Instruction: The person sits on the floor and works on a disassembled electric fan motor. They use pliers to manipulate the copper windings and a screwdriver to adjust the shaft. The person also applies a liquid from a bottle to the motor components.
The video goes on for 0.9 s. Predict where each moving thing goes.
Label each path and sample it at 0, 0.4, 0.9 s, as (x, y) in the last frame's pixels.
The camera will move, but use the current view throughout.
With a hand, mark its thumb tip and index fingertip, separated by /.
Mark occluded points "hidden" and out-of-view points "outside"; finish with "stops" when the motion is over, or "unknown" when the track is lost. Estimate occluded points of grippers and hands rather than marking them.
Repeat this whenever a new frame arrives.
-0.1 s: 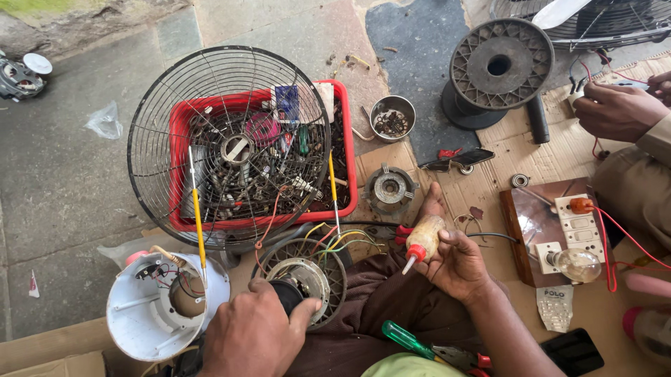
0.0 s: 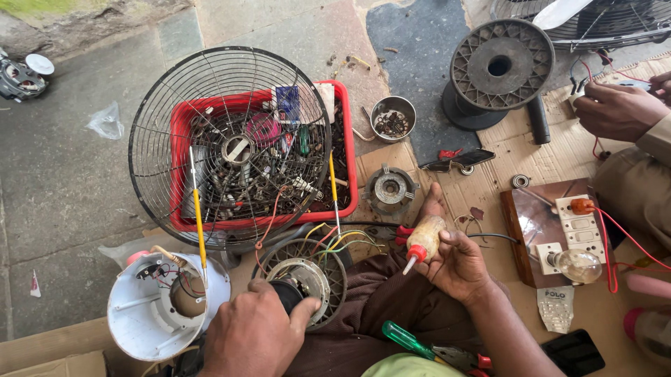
black round motor shaft knob: (285, 297) (290, 307) (297, 311)
left hand: (314, 306)/(255, 298) (297, 339)/(290, 269) (294, 333)/(284, 279)

